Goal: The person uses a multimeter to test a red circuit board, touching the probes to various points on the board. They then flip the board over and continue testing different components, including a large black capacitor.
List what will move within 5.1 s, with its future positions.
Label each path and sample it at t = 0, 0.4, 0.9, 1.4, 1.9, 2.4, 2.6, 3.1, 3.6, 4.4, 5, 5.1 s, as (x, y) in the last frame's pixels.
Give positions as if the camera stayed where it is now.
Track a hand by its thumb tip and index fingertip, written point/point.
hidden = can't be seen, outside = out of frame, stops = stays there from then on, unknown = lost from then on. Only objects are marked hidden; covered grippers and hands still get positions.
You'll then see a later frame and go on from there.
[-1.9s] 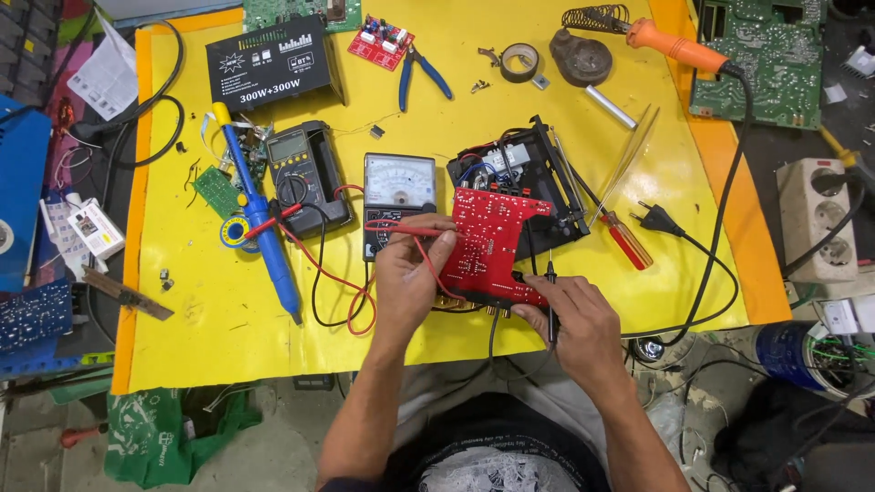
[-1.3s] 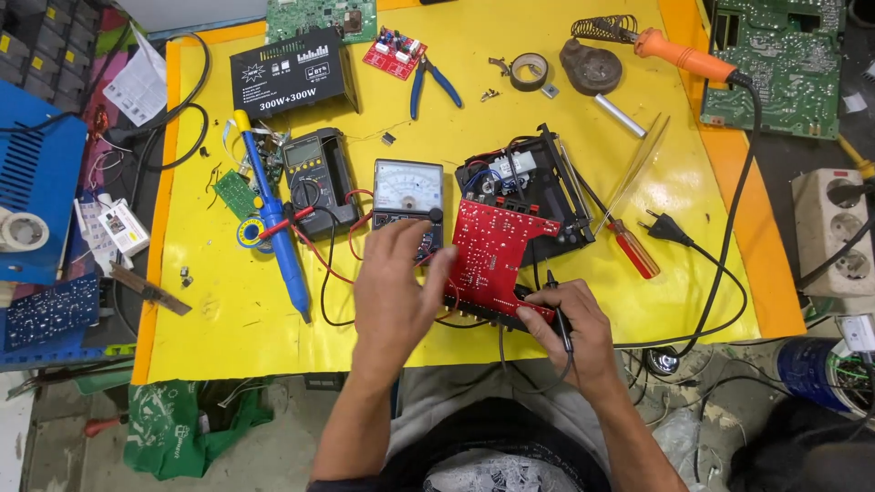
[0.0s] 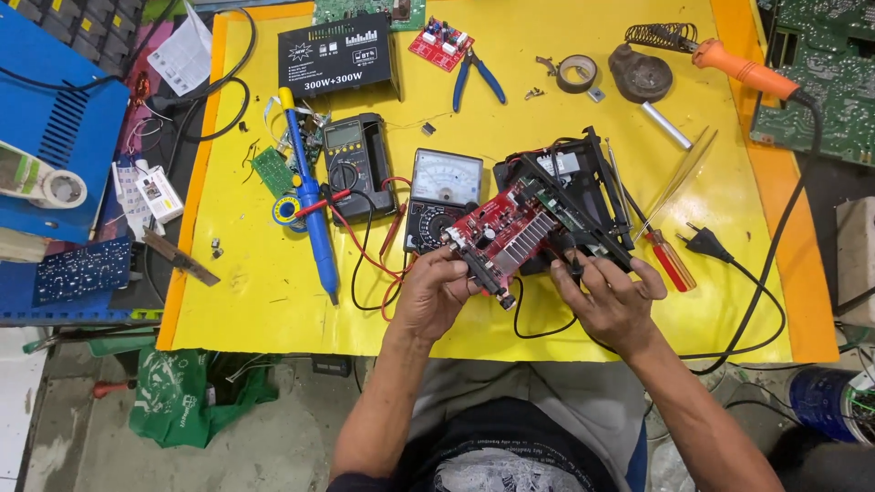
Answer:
black multimeter probe: (577, 269) (509, 312) (540, 318) (553, 296) (570, 293) (572, 289) (571, 294) (573, 316) (568, 305) (593, 329) (572, 303) (578, 303)
left hand: (465, 264)/(480, 246) (467, 275)/(480, 253) (481, 286)/(481, 249) (503, 294)/(502, 255) (523, 294)/(514, 261) (494, 318)/(492, 287) (482, 320)/(481, 294) (478, 305)/(484, 293) (500, 297)/(500, 273) (408, 280)/(404, 264) (503, 306)/(503, 284) (497, 306)/(497, 283)
right hand: (575, 269)/(556, 265) (490, 314)/(479, 306) (511, 313)/(511, 294) (520, 298)/(535, 272) (538, 296)/(548, 271) (543, 293)/(551, 270) (543, 292)/(550, 271) (545, 308)/(548, 287) (539, 298)/(546, 278) (580, 315)/(580, 282) (555, 285)/(557, 268) (561, 287)/(564, 268)

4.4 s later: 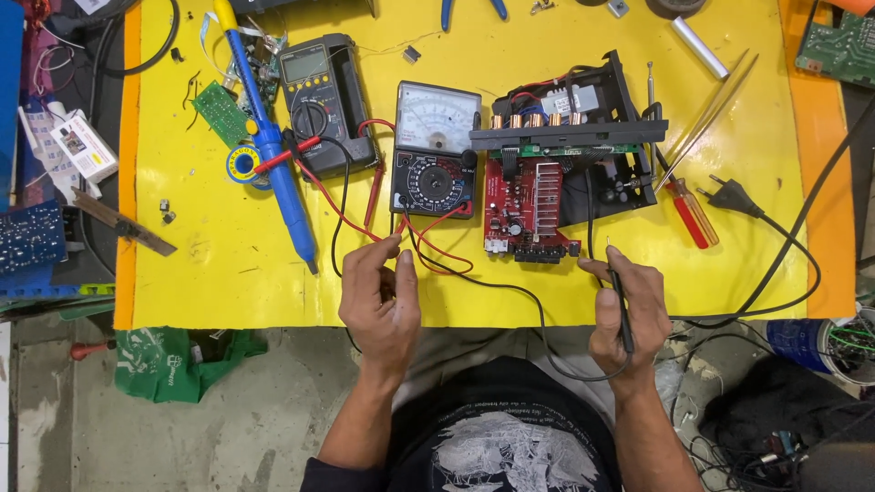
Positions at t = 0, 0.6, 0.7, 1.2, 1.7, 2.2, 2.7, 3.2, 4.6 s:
red multimeter probe: (373, 195) (373, 195) (373, 195) (373, 195) (373, 195) (373, 195) (373, 195) (373, 195) (328, 178)
black multimeter probe: (621, 306) (594, 274) (601, 274) (587, 275) (588, 273) (622, 313) (629, 320) (643, 329) (569, 270)
left hand: (403, 254)/(396, 237) (513, 277)/(514, 253) (506, 278)/(506, 252) (512, 261)/(480, 214) (497, 266)/(487, 228) (430, 258)/(415, 247) (292, 204)/(291, 191) (309, 216)/(270, 195) (345, 204)/(316, 176)
right hand: (606, 291)/(605, 250) (574, 253)/(577, 233) (581, 255)/(585, 232) (562, 258)/(566, 236) (562, 257)/(569, 236) (605, 282)/(595, 260) (606, 288)/(599, 268) (619, 289)/(606, 275) (542, 257)/(559, 233)

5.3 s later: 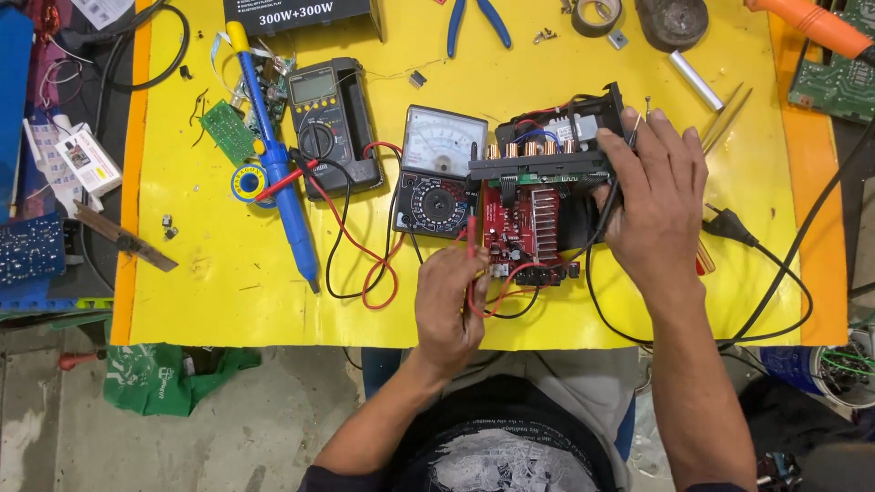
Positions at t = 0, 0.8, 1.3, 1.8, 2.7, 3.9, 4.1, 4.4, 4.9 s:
red circuit board with black panel: (524, 217) (520, 181) stops
red multimeter probe: (472, 242) (488, 266) (501, 271) (497, 248) stops
black multimeter probe: (617, 184) (631, 133) (583, 312) (573, 260) stops
left hand: (486, 280)/(486, 264) (504, 286)/(508, 275) (501, 280)/(509, 270) (514, 244)/(514, 231) stops
right hand: (604, 175)/(604, 134) (581, 136)/(610, 78) (558, 293)/(546, 255) (542, 244)/(549, 226) stops

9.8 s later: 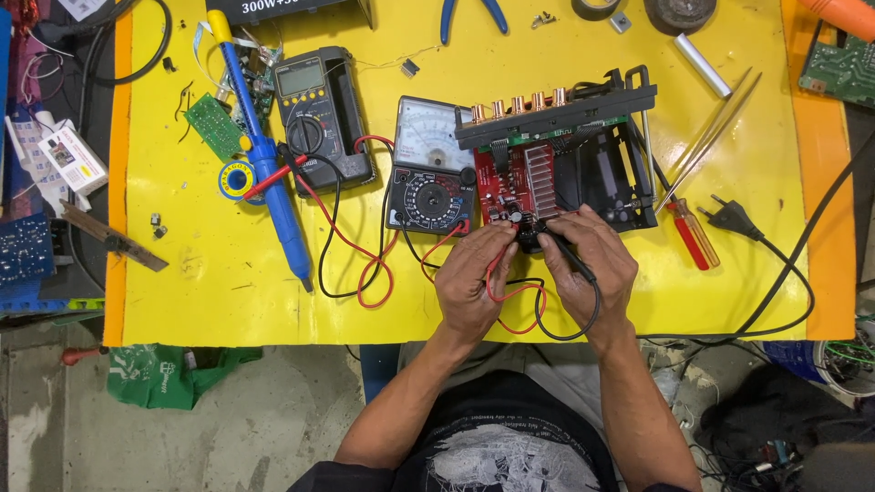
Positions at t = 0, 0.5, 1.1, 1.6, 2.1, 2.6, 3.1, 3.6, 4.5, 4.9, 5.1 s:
black multimeter probe: (569, 256) (569, 256) (585, 272) (583, 268) (573, 258) (573, 259) (572, 259) (583, 263) (576, 272) stops
right hand: (539, 236)/(549, 225) (536, 236)/(547, 226) (549, 247)/(557, 234) (551, 246)/(561, 235) (542, 240)/(546, 230) (543, 242)/(548, 232) (542, 240)/(547, 230) (554, 242)/(560, 228) (555, 236)/(564, 229) (552, 241)/(559, 230) (558, 248)/(569, 236)

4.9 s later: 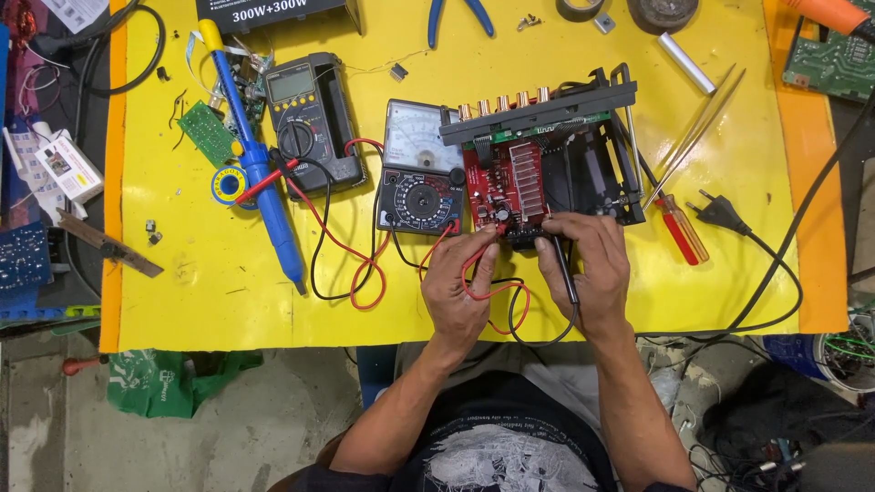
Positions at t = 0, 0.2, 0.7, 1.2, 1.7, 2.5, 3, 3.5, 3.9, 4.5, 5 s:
black multimeter probe: (565, 269) (568, 271) (554, 259) (554, 260) (560, 260) (565, 260) (552, 261) (551, 262) (562, 268) (584, 277) (600, 257)
left hand: (495, 247)/(494, 231) (499, 246)/(496, 231) (498, 245)/(498, 229) (501, 246)/(499, 231) (495, 247)/(494, 231) (494, 248)/(493, 232) (502, 248)/(499, 231) (503, 247)/(500, 230) (496, 248)/(496, 232) (493, 266)/(494, 248) (440, 286)/(465, 247)
right hand: (539, 237)/(546, 226) (546, 243)/(556, 232) (527, 240)/(529, 225) (527, 240)/(528, 226) (531, 240)/(534, 228) (534, 241)/(536, 231) (526, 242)/(529, 229) (523, 241)/(525, 230) (529, 244)/(533, 230) (554, 252)/(564, 236) (631, 247)/(608, 227)

